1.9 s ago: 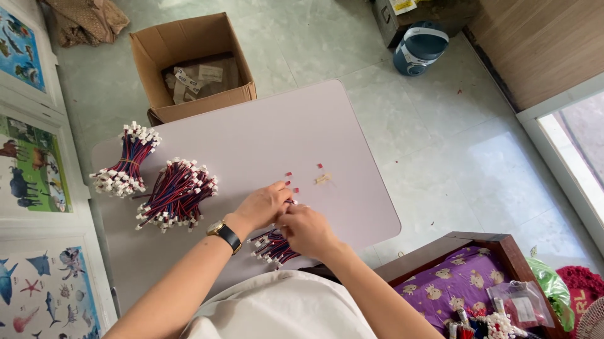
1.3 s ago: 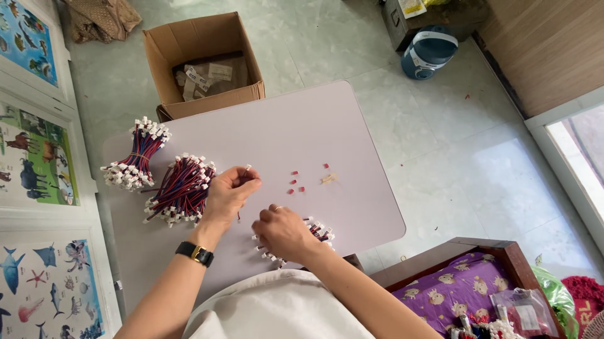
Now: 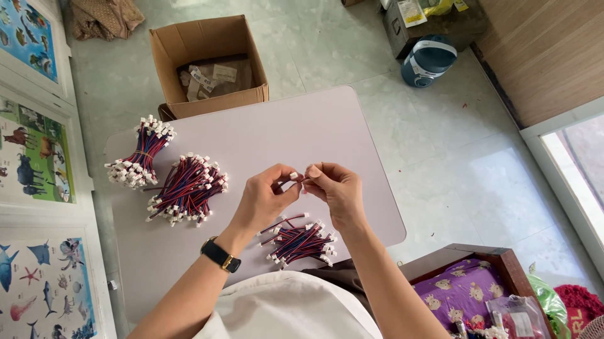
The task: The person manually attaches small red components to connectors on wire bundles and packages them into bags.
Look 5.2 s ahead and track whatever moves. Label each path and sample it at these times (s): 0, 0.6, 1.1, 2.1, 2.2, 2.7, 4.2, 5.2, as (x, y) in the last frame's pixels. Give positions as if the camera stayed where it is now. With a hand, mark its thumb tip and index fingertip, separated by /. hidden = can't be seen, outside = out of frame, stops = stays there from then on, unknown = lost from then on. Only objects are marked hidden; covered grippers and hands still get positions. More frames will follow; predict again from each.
small bunch of red and blue wires with white connectors: (285, 182) (286, 184) (285, 181) (285, 178) (285, 186) (274, 181) (282, 200) (268, 177)
left hand: (298, 186)/(296, 179) (297, 184)/(299, 177) (297, 182)/(303, 172) (287, 184)/(284, 183) (286, 188)/(283, 186) (278, 185)/(275, 181) (296, 202)/(295, 197) (275, 184)/(269, 176)
right hand: (313, 168)/(310, 170) (307, 180)/(300, 188) (307, 175)/(299, 178) (305, 207)/(303, 206) (304, 208)/(303, 206) (309, 202)/(306, 205) (303, 198)/(293, 201) (310, 226)/(310, 223)

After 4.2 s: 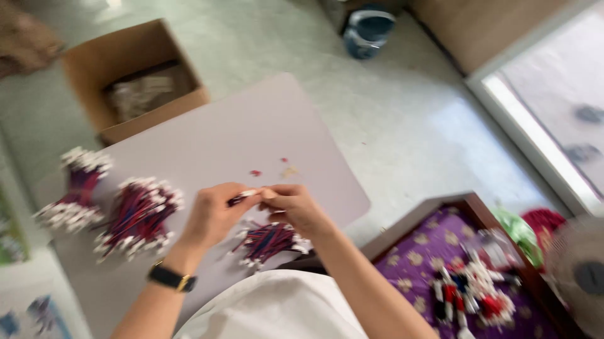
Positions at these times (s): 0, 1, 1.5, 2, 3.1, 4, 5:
small bunch of red and blue wires with white connectors: (242, 198) (234, 177) (261, 192) (272, 179) (266, 181) (243, 160) (255, 177)
left hand: (256, 197)/(255, 192) (242, 182)/(235, 175) (261, 194)/(261, 188) (284, 188)/(284, 185) (277, 186)/(277, 179) (253, 164)/(251, 166) (267, 184)/(272, 183)
right hand: (266, 192)/(258, 197) (283, 217)/(284, 215) (287, 192)/(290, 190) (296, 189)/(291, 188) (288, 180)/(281, 190) (297, 210)/(293, 200) (292, 205)/(288, 207)

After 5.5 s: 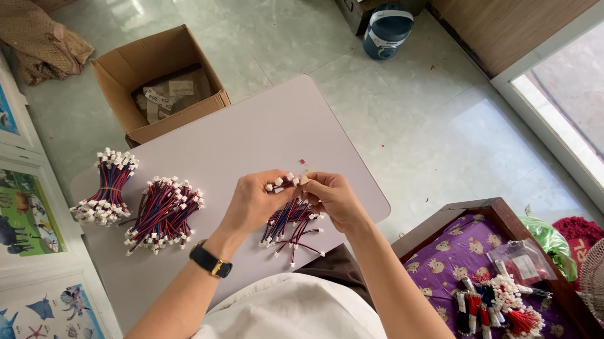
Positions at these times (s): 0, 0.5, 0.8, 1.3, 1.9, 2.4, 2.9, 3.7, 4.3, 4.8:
small bunch of red and blue wires with white connectors: (280, 185) (274, 186) (276, 187) (291, 162) (279, 168) (277, 192) (285, 192) (277, 189) (272, 173) (250, 180)
single wire with white connectors: hidden hidden hidden (307, 244) (306, 243) (312, 202) hidden hidden hidden hidden
small red component: (302, 161) (302, 161) (302, 161) (301, 172) (293, 178) hidden hidden hidden hidden hidden
left hand: (292, 189)/(292, 181) (287, 189)/(288, 183) (290, 188)/(287, 186) (297, 169)/(293, 165) (290, 178)/(289, 176) (290, 197)/(294, 197) (297, 194)/(300, 188) (293, 189)/(293, 187) (277, 180)/(270, 173) (270, 183)/(267, 181)
right hand: (303, 180)/(301, 190) (299, 183)/(294, 191) (299, 181)/(295, 191) (315, 250)/(316, 239) (320, 242)/(318, 234) (325, 203)/(322, 198) (313, 189)/(310, 183) (304, 185)/(294, 187) (313, 224)/(309, 218) (318, 225)/(313, 219)

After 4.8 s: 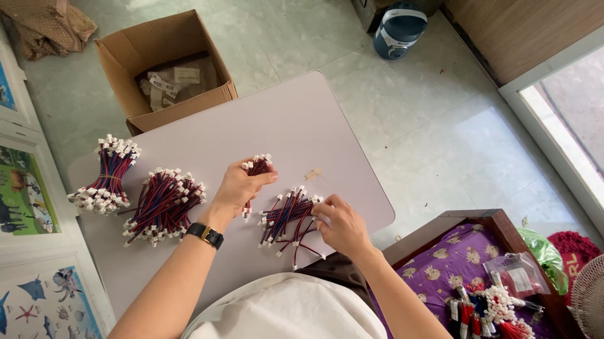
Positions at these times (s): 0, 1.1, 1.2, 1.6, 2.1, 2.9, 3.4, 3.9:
small bunch of red and blue wires with white connectors: (255, 173) (265, 163) (282, 172) (309, 189) (318, 195) (356, 202) hidden hidden
left hand: (276, 177)/(272, 175) (274, 170)/(269, 170) (294, 177)/(293, 180) (322, 195)/(325, 191) (328, 203)/(331, 201) (367, 215)/(369, 209) (380, 275)/(384, 269) (450, 326)/(457, 335)
right hand: (321, 221)/(317, 214) (316, 188)/(315, 189) (310, 187)/(308, 188) (328, 189)/(322, 195) (337, 203)/(325, 209) (387, 218)/(374, 213) (424, 335)/outside (427, 321)/outside

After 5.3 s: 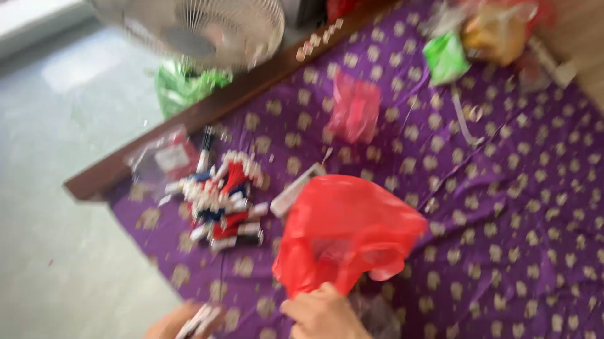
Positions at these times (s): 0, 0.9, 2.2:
small bunch of red and blue wires with white connectors: (196, 322) (212, 257) (193, 277)
red plastic bag: (342, 234) (257, 274) (272, 299)
left hand: (218, 316)/(227, 298) (254, 258)/(255, 260) (246, 283)/(247, 278)
right hand: (302, 321)/(292, 305) (316, 263)/(317, 256) (393, 299)/(389, 304)

